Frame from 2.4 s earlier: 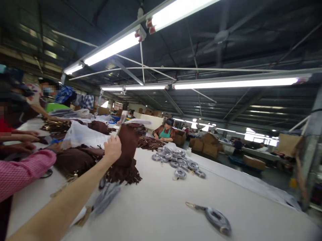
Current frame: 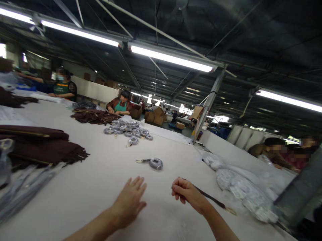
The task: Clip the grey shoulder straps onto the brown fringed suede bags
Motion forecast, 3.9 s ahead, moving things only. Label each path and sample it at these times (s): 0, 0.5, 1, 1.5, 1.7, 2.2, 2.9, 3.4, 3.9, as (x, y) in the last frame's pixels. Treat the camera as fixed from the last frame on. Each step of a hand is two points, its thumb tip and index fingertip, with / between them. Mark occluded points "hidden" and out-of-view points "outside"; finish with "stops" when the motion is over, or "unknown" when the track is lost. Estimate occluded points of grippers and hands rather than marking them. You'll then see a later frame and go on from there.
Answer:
coiled grey shoulder strap: (155, 163) (155, 163) (154, 164) (110, 191) (101, 195) (91, 192) (93, 210) (94, 211) (99, 206)
left hand: (142, 204)/(147, 186) (156, 185)/(158, 181) (141, 166)/(141, 166) (105, 171)/(104, 171) (101, 174)/(102, 174) (97, 161)/(97, 162) (107, 170)/(105, 171) (109, 171)/(107, 173) (112, 179)/(116, 175)
right hand: (172, 188)/(174, 192) (181, 177)/(181, 181) (168, 184)/(169, 192) (120, 191)/(126, 201) (105, 189)/(108, 200) (113, 186)/(115, 195) (116, 190)/(119, 200) (120, 191)/(122, 201) (113, 184)/(114, 193)

